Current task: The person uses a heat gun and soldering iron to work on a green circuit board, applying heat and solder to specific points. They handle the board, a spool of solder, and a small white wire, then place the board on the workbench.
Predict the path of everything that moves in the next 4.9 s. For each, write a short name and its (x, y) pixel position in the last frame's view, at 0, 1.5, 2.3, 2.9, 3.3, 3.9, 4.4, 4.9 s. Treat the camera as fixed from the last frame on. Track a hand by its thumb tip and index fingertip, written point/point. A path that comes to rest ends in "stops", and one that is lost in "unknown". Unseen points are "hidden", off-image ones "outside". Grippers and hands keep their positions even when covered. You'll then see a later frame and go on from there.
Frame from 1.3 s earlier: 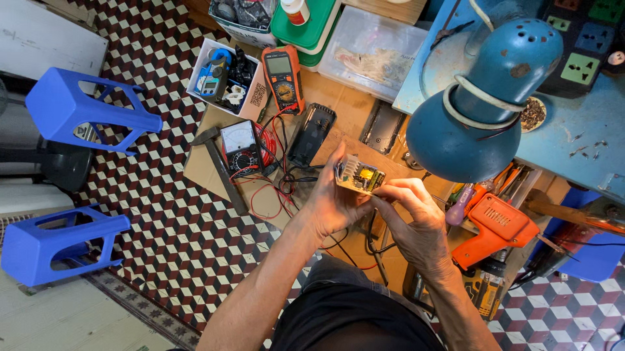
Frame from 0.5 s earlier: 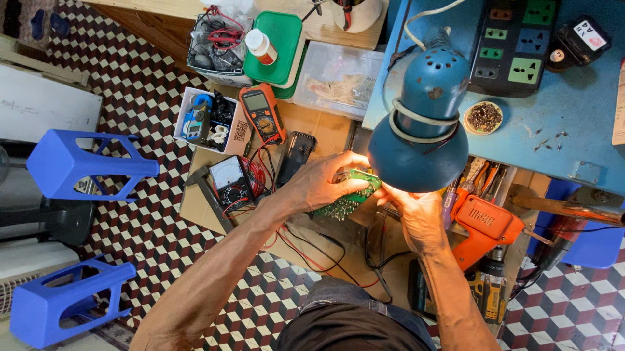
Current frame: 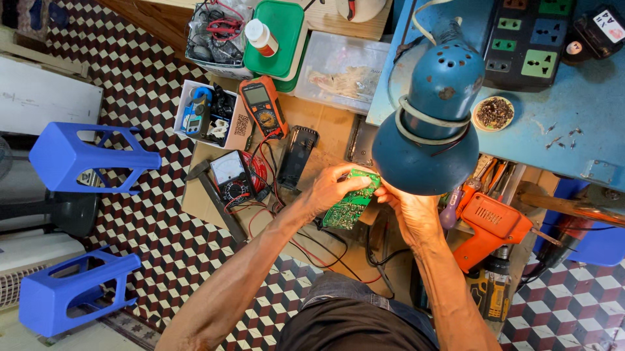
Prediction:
green circuit board: (351, 200) (357, 197) (358, 197) (363, 217) (363, 223) (362, 227) (355, 203) (345, 207)
left hand: (365, 181)/(372, 176) (376, 176)/(375, 176) (380, 179)/(377, 171) (371, 222)/(374, 207) (368, 230)/(372, 215) (367, 236)/(373, 220) (364, 209)/(366, 196) (362, 188)/(365, 183)
right hand: (387, 178)/(387, 170) (392, 176)/(392, 170) (390, 178)/(391, 170) (393, 221)/(393, 208) (388, 228)/(387, 216) (387, 233)/(388, 222) (383, 207)/(380, 196) (376, 187)/(378, 179)

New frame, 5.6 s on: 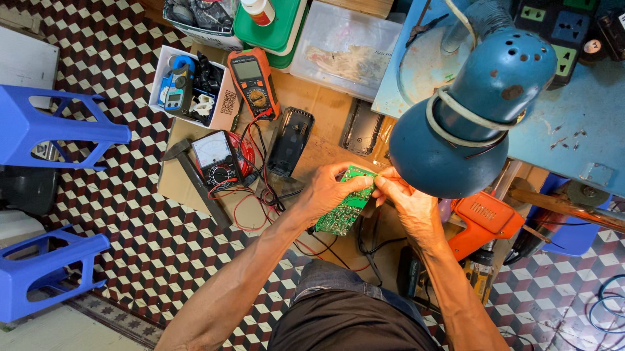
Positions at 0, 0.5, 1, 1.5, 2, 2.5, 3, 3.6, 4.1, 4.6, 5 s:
green circuit board: (346, 202) (352, 197) (343, 191) (338, 191) (360, 188) (359, 180) (354, 182) (352, 189) stops
orange soldering gun: (485, 220) (492, 232) (496, 234) (530, 299) (545, 187) (526, 186) (554, 205) (418, 271) (414, 270) (413, 268) (411, 265)
left hand: (367, 182)/(369, 179) (374, 180)/(365, 160) (349, 168)/(339, 150) (328, 159)/(327, 141) (364, 191)/(343, 147) (377, 200)/(339, 141) (362, 199)/(336, 145) (341, 218)/(338, 154) stops
right hand: (381, 180)/(379, 176) (471, 254)/(496, 259) (465, 245)/(505, 248) (475, 266)/(473, 261) (502, 175)/(503, 178) (491, 193)/(501, 186) (502, 194)/(510, 193) (379, 261)/(381, 264) (376, 256)/(377, 262) (375, 258)/(377, 261) (375, 258)/(379, 254)

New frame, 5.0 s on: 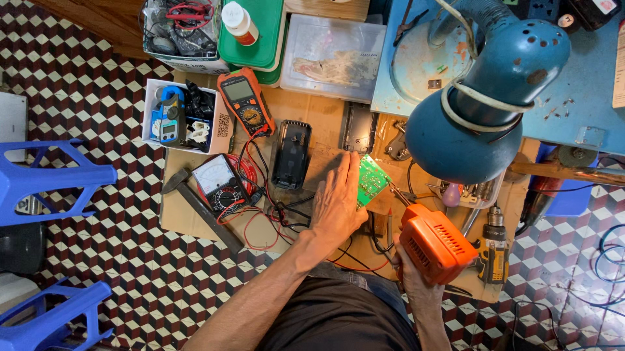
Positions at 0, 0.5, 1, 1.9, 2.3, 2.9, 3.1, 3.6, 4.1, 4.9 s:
green circuit board: (368, 182) (369, 182) (368, 183) (369, 183) (369, 183) (369, 182) (369, 183) (369, 183) (368, 184) (367, 160)
orange soldering gun: (436, 245) (434, 243) (436, 244) (435, 246) (435, 245) (437, 245) (437, 245) (437, 245) (454, 251) (468, 246)
left hand: (358, 213)/(352, 153) (360, 213)/(352, 154) (359, 214)/(352, 154) (359, 215)/(352, 156) (359, 215)/(352, 155) (359, 215)/(351, 155) (360, 215)/(351, 155) (359, 215)/(352, 155) (360, 213)/(349, 154) (360, 192)/(346, 135)
right hand: (398, 246)/(400, 241) (396, 245)/(397, 243) (398, 247)/(400, 239) (398, 245)/(401, 239) (397, 246)/(399, 243) (396, 243)/(399, 242) (396, 242)/(402, 233) (396, 242)/(401, 235) (410, 243)/(418, 232) (423, 243)/(428, 234)

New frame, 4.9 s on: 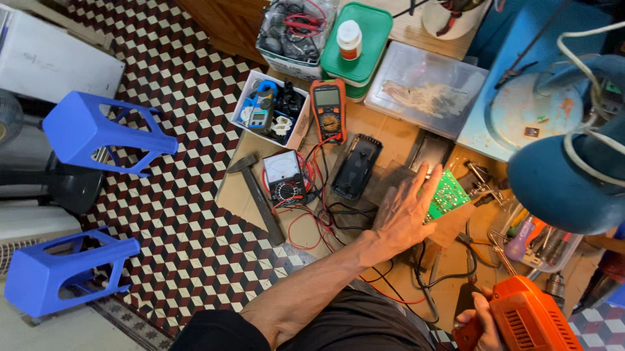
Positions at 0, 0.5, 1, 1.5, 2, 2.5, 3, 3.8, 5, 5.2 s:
green circuit board: (443, 197) (423, 212) stops
orange soldering gun: (529, 317) outside outside outside outside outside outside (593, 291) (579, 290) (579, 290)
spool of solder wire: hidden outside outside outside outside outside outside (460, 286) (502, 346) (503, 333)
left hand: (434, 226)/(436, 166) (438, 311)/(433, 303) outside outside outside outside outside (451, 288)/(469, 295) outside/(513, 334) outside/(503, 304)
right hand: (477, 298)/(483, 290) (496, 341)/(520, 335) outside outside outside outside outside (568, 286)/(621, 304) outside outside

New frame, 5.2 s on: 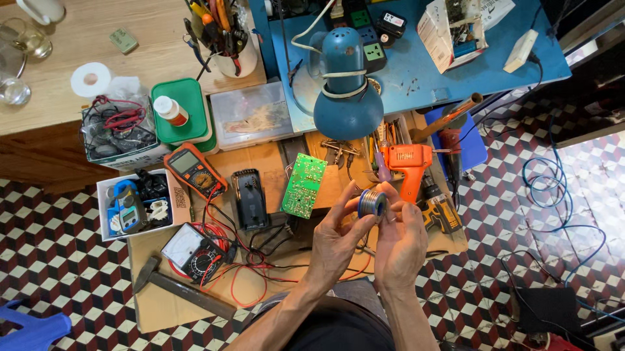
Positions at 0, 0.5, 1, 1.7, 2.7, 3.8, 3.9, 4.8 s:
spool of solder wire: (372, 204) (345, 199) (329, 195) (333, 184) (336, 196) (351, 190) (352, 190) (341, 192)
left hand: (370, 220)/(354, 185) (339, 194)/(347, 182) (320, 185)/(328, 178) (324, 179)/(333, 171) (330, 181)/(345, 183) (344, 174)/(355, 179) (345, 175)/(355, 180) (340, 180)/(350, 183)
right hand: (413, 208)/(397, 211) (408, 208)/(396, 215) (443, 208)/(426, 207) (437, 213)/(435, 211) (381, 179)/(375, 175) (482, 210)/(474, 215) (477, 216)/(469, 209) (353, 184)/(359, 183)

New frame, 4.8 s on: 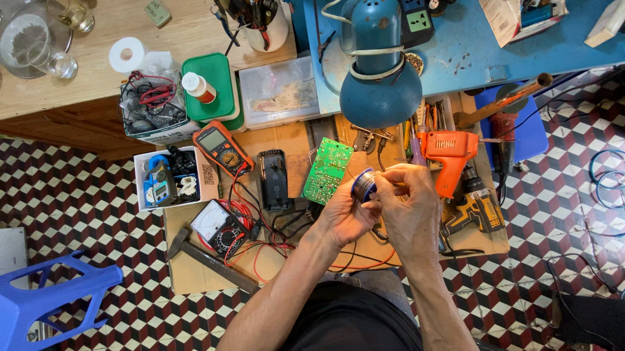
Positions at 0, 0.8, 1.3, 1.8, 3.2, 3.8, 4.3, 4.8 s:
left hand: (366, 171)/(377, 176) (363, 171)/(376, 179) (365, 173)/(383, 180) (362, 172)/(381, 177) (354, 171)/(371, 175) (353, 172)/(368, 173) (352, 173)/(369, 175) (353, 174)/(364, 176)
right hand: (378, 179)/(385, 178) (374, 179)/(378, 181) (374, 180)/(380, 181) (371, 179)/(376, 181) (363, 176)/(371, 178) stops

